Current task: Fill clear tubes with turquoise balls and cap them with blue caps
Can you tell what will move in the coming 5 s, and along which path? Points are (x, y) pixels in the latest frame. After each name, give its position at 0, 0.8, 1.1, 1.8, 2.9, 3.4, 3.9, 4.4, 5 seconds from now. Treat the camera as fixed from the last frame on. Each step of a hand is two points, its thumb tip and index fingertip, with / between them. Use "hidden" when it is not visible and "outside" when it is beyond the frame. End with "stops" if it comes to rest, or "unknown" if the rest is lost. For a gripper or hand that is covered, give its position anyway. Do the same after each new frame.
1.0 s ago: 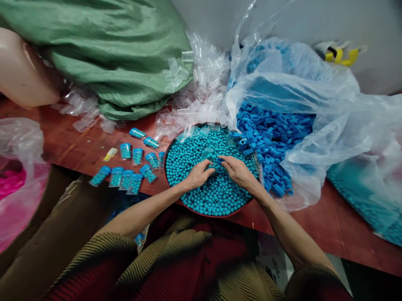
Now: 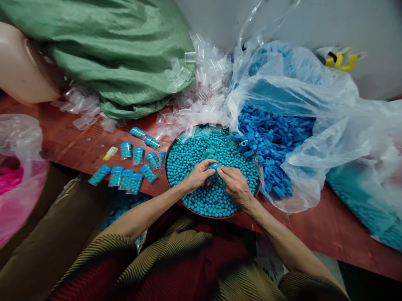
clear tube of turquoise balls: (212, 170) (214, 172) (213, 172) (213, 171) (194, 172) hidden hidden hidden hidden
blue cap: (215, 166) (217, 169) (217, 169) (217, 170) (197, 170) hidden hidden hidden hidden
clear tube of turquoise balls: (209, 154) (209, 154) (209, 154) (209, 154) (209, 154) (209, 154) (208, 156) (209, 155) (209, 163)
handful of blue caps: hidden hidden hidden hidden hidden (238, 137) (240, 149) (239, 153) (238, 154)
left hand: (219, 170)/(219, 163) (221, 177)/(223, 163) (220, 179)/(222, 163) (219, 175)/(220, 167) (195, 173)/(196, 167) (197, 164)/(198, 159) (211, 164)/(211, 159) (211, 165)/(214, 160) (215, 165)/(212, 165)
right hand: (224, 176)/(213, 169) (226, 176)/(218, 174) (224, 175)/(217, 173) (224, 171)/(225, 167) (205, 188)/(206, 169) (241, 146)/(239, 141) (246, 149)/(241, 145) (233, 155)/(233, 156) (239, 172)/(236, 174)

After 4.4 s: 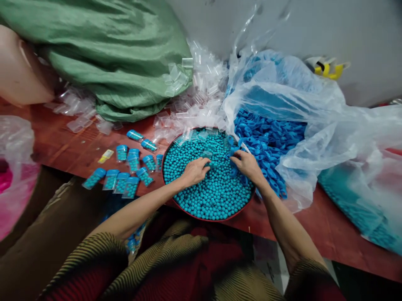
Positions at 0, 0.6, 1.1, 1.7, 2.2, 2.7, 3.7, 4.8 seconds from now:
clear tube of turquoise balls: (206, 158) (206, 166) (208, 169) (205, 175) (207, 169) (208, 176) hidden (148, 155)
clear tube of turquoise balls: hidden hidden hidden hidden hidden hidden (200, 162) (209, 180)
left hand: (208, 168)/(211, 163) (211, 167)/(209, 168) (214, 172)/(214, 166) (210, 174)/(212, 167) (211, 173)/(211, 161) (212, 173)/(212, 170) (174, 163)/(173, 153) (208, 184)/(211, 180)
right hand: (229, 158)/(229, 158) (235, 174)/(232, 176) (218, 169)/(212, 165) (216, 179)/(208, 174) (209, 175)/(208, 162) (198, 188)/(207, 164) (202, 164)/(199, 165) (205, 177)/(206, 182)

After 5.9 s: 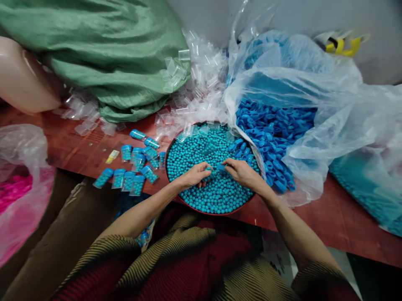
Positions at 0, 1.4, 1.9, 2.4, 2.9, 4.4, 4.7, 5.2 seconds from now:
clear tube of turquoise balls: (208, 169) (210, 167) (211, 173) (149, 155) (141, 167) stops
blue cap: (220, 167) (212, 165) (210, 169) (152, 152) (150, 164) stops
left hand: (214, 172)/(212, 171) (215, 171)/(214, 158) (216, 172)/(216, 168) (155, 159)/(153, 149) (212, 154)/(211, 146) (215, 163)/(215, 157) (216, 166)/(216, 152) (217, 170)/(218, 159)
right hand: (224, 167)/(220, 168) (207, 181)/(209, 157) (201, 187)/(208, 162) (234, 156)/(229, 151) (227, 167)/(219, 168) (218, 160)/(217, 161) (219, 160)/(220, 165) (219, 166)/(218, 170)

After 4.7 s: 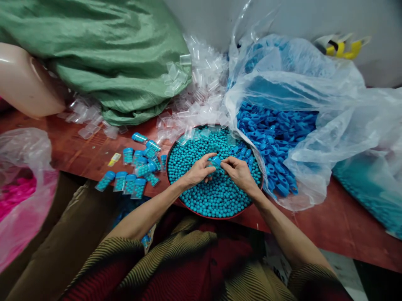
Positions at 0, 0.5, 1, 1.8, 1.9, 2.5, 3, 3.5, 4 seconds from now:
clear tube of turquoise balls: (212, 164) (212, 168) (211, 167) (208, 174) (201, 171) (141, 170) stops
blue cap: (217, 161) (216, 166) (214, 166) (208, 169) (201, 168) (151, 169) stops
blue cap: hidden hidden hidden hidden hidden hidden (224, 169) (226, 169) (224, 148)
left hand: (217, 169)/(217, 155) (218, 173)/(219, 162) (217, 172)/(216, 160) (213, 173)/(213, 169) (203, 172)/(203, 167) (202, 154)/(202, 145) (218, 153)/(216, 148) (219, 156)/(218, 152) (215, 157)/(216, 155)
right hand: (220, 163)/(221, 168) (220, 169)/(219, 173) (221, 166)/(220, 152) (200, 187)/(205, 165) (200, 186)/(202, 166) (231, 153)/(232, 152) (231, 172)/(232, 168) (229, 172)/(229, 168) (226, 153)/(222, 147)

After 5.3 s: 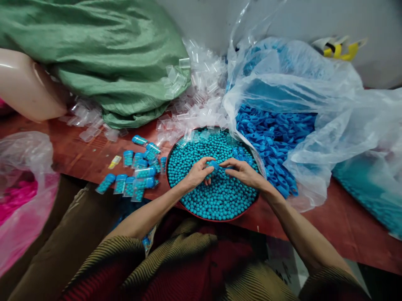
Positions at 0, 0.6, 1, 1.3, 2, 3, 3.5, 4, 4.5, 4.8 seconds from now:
clear tube of turquoise balls: (210, 168) (212, 167) (214, 173) (180, 162) hidden hidden hidden hidden hidden hidden
blue cap: (214, 166) (214, 163) (215, 167) (185, 159) hidden hidden hidden hidden hidden hidden
group of capped ball tubes: (136, 171) (136, 171) (136, 171) (136, 171) (126, 173) (122, 168) stops
left hand: (215, 169)/(216, 162) (218, 168)/(218, 158) (218, 169)/(218, 165) (183, 164)/(183, 156) (156, 160)/(157, 158) (200, 170)/(204, 162) (198, 177)/(202, 169) (195, 182)/(203, 175) (196, 174)/(206, 167) (209, 180)/(212, 171)
right hand: (223, 170)/(218, 167) (207, 182)/(212, 157) (205, 184)/(212, 160) (205, 180)/(207, 159) (212, 172)/(208, 163) (215, 169)/(209, 163) (217, 183)/(210, 177) (216, 204)/(213, 197) (215, 178)/(215, 173) (213, 175)/(211, 176)

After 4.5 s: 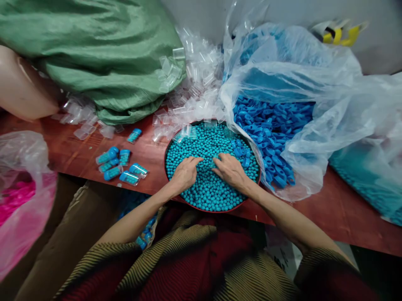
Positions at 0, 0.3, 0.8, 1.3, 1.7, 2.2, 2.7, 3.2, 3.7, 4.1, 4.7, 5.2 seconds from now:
blue cap: hidden hidden hidden (229, 156) (227, 151) (220, 156) (214, 158) (212, 161) (212, 163) (213, 163) (213, 166) (208, 163)
left hand: (194, 168)/(204, 160) (207, 173)/(211, 164) (212, 164)/(210, 166) (212, 167)/(212, 164) (210, 166)/(214, 162) (208, 164)/(207, 161) (213, 164)/(211, 161) (215, 169)/(215, 156) (213, 169)/(214, 157) (214, 169)/(213, 157) (213, 171)/(213, 164) (212, 167)/(210, 158)
right hand: (213, 171)/(214, 166) (212, 168)/(209, 169) (232, 155)/(232, 156) (229, 156)/(225, 156) (231, 156)/(227, 157) (223, 158)/(219, 154) (215, 162)/(211, 158) (217, 163)/(210, 160) (217, 164)/(217, 167) (217, 164)/(218, 167) (218, 164)/(214, 159) (203, 181)/(207, 157)

